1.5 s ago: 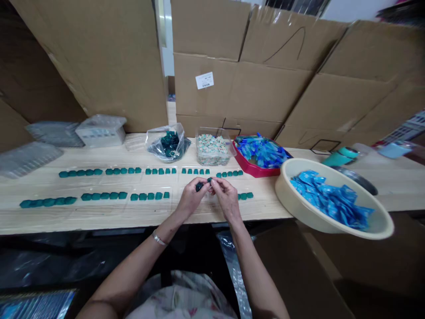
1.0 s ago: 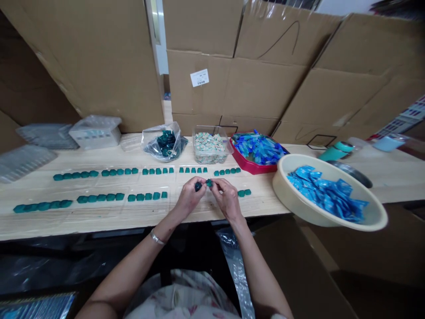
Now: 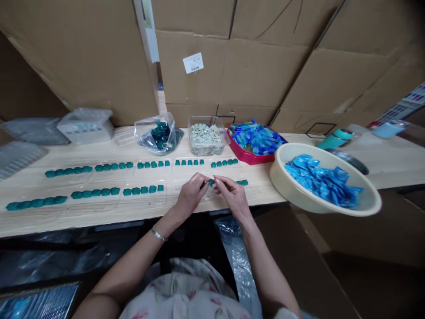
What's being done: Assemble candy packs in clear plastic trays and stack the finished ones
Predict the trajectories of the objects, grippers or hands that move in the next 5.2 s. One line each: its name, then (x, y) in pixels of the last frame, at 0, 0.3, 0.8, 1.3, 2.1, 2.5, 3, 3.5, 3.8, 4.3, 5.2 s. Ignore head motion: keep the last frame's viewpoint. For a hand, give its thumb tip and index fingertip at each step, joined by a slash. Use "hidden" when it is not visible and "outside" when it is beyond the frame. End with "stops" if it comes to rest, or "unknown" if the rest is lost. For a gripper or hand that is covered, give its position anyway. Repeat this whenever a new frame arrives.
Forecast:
green candy piece: (211, 182) (225, 184) (218, 187) stops
green candy piece: hidden hidden hidden hidden hidden hidden hidden hidden hidden (189, 186) (196, 179)
left hand: (208, 184)/(210, 183) (213, 193)/(213, 192) (218, 207)/(220, 204) (203, 181)/(206, 181) (204, 184)/(204, 181) (203, 186)/(205, 180) (203, 190)/(205, 186) (202, 204)/(207, 203) (203, 203)/(207, 203) (185, 176)/(199, 179) (196, 183)/(196, 182)
right hand: (215, 182)/(213, 177) (228, 183)/(226, 178) (220, 189)/(215, 187) (209, 192)/(207, 186) (210, 185)/(208, 185) (212, 186)/(207, 185) (208, 188)/(209, 182) (209, 184)/(206, 179) (206, 186)/(202, 183) (196, 187)/(194, 182) (198, 183)/(199, 177)

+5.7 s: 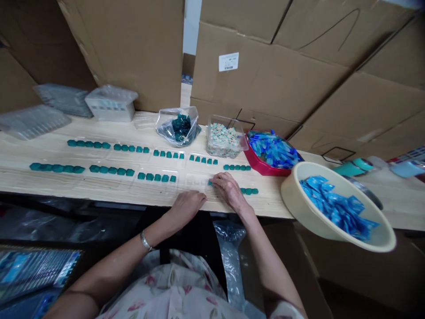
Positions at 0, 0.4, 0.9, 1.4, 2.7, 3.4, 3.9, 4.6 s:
green candy piece: hidden hidden (198, 182) (206, 177) (206, 181) (207, 181) (203, 184) hidden
left hand: (207, 200)/(205, 202) (209, 193)/(208, 199) (198, 167)/(208, 175) (207, 181)/(208, 175) (204, 181)/(208, 177) (201, 185)/(205, 183) (201, 199)/(202, 202) (184, 161)/(189, 161)
right hand: (214, 183)/(206, 181) (212, 185)/(208, 186) (202, 184)/(197, 180) (210, 180)/(208, 174) (210, 182)/(205, 182) (211, 181)/(209, 177) (202, 183)/(200, 184) (194, 181)/(193, 176)

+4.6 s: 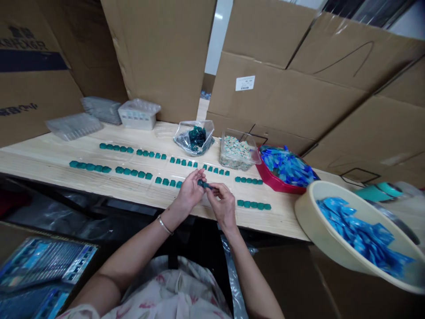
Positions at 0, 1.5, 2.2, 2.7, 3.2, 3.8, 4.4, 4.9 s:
green candy piece: (200, 182) (200, 185) hidden hidden (189, 193) (204, 183) (208, 179) (220, 178)
left hand: (199, 170)/(204, 170) (207, 184)/(212, 181) (211, 188)/(214, 188) (204, 206)/(206, 207) (194, 179)/(201, 183) (199, 174)/(206, 175) (207, 180)/(208, 179) (215, 179)/(215, 176)
right hand: (208, 189)/(207, 184) (216, 188)/(213, 188) (214, 189)/(214, 184) (210, 190)/(206, 188) (209, 193)/(206, 188) (208, 184)/(204, 182) (211, 184)/(211, 177) (224, 182)/(225, 176)

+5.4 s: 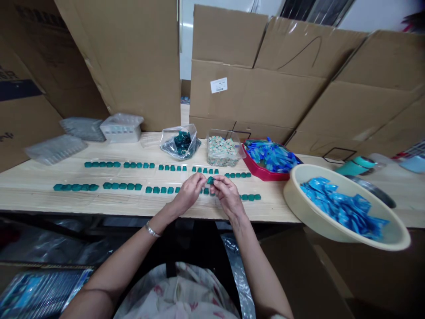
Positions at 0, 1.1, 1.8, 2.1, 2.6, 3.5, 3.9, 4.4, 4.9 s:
green candy piece: (210, 181) (239, 209) hidden hidden hidden (194, 187) (191, 188) stops
left hand: (205, 180)/(205, 184) (187, 175)/(186, 176) (333, 163)/(334, 162) unknown
right hand: (216, 181)/(216, 178) (243, 211)/(244, 206) (288, 266)/(280, 259) unknown

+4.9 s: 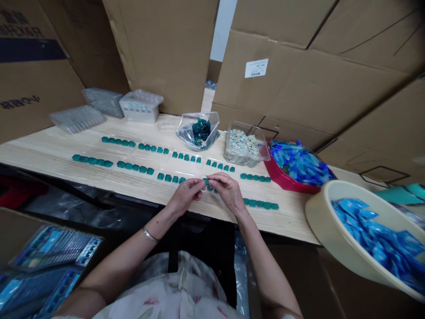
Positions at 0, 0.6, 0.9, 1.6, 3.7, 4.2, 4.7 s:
left hand: (206, 181)/(205, 187) (201, 204)/(202, 202) (194, 192)/(196, 191) (203, 90)/(217, 105) (121, 109)/(115, 99) (88, 123)/(87, 119) (91, 132)/(78, 113)
right hand: (210, 181)/(207, 178) (206, 184)/(199, 185) (204, 186)/(197, 185) (198, 112)/(195, 107) unknown

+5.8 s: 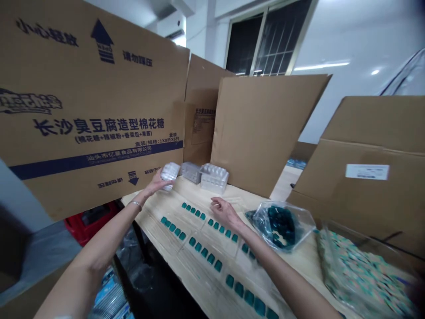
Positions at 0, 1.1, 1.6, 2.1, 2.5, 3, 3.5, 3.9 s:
stack of clear plastic trays: (169, 175) (219, 252) (190, 249) (201, 252) (214, 249) (217, 249) (216, 245) (204, 237)
single clear plastic tray: hidden (217, 235) (227, 235) (221, 221) (206, 218) (206, 218) (206, 218) hidden
single clear plastic tray: hidden hidden hidden hidden (210, 231) (214, 232) (214, 228) (245, 206)
left hand: (174, 181)/(166, 168) (228, 259)/(224, 237) (193, 248)/(194, 236) (212, 257)/(204, 230) (225, 255)/(216, 230) (226, 253)/(220, 232) (223, 249)/(219, 232) (212, 241)/(206, 225)
right hand: (213, 206)/(211, 199) (227, 250)/(221, 255) (238, 227)/(232, 228) (218, 231)/(218, 234) (222, 241)/(220, 249) (224, 238)/(222, 246) (228, 237)/(224, 241) (255, 200)/(252, 201)

